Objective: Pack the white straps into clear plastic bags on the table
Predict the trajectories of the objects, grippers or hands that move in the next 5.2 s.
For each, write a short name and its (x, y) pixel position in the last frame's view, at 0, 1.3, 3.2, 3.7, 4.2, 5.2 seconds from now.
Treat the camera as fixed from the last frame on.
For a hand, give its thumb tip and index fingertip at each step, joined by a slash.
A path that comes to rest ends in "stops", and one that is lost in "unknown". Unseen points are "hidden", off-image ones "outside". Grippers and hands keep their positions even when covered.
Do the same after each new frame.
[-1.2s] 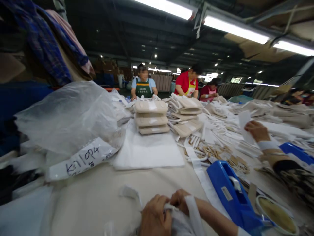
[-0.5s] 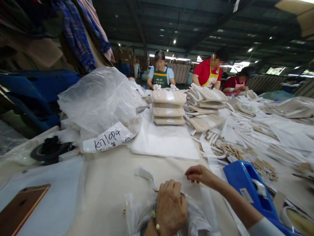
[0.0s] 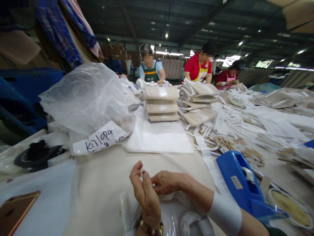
beige bag with white wrapped straps: (172, 220) outside (177, 235) stops
left hand: (142, 173)/(139, 164) (162, 169)/(164, 173) unknown
right hand: (150, 197)/(148, 195) (169, 209)/(167, 210) outside unknown

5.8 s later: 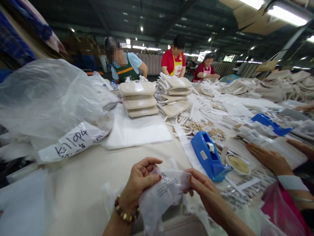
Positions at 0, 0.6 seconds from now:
small clear printed plastic bag: (164, 193) (158, 217)
left hand: (162, 177)/(161, 163) (145, 161)/(145, 154)
right hand: (186, 178)/(182, 179) (177, 193)/(177, 205)

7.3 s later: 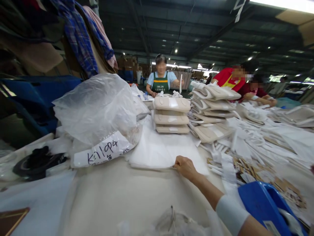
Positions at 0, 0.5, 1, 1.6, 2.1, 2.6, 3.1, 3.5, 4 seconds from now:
large clear plastic bag: (164, 149) (165, 150) (166, 151) (169, 151) (163, 150) (167, 160) (166, 160) (168, 173) (174, 175)
right hand: (175, 165)/(176, 167) (176, 168)/(180, 169) (177, 175)/(181, 175) (179, 172)/(185, 172) (179, 166)/(179, 169) (210, 184)/(202, 179) unknown

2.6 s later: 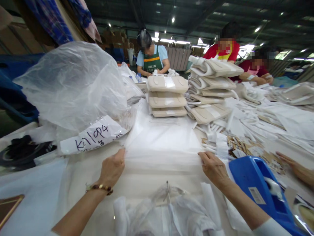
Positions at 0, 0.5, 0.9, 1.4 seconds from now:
large clear plastic bag: (163, 143) (162, 143) (163, 155) (169, 156)
left hand: (124, 153)/(126, 156) (118, 165)/(119, 161) (123, 179)/(125, 182) (133, 180)/(136, 186)

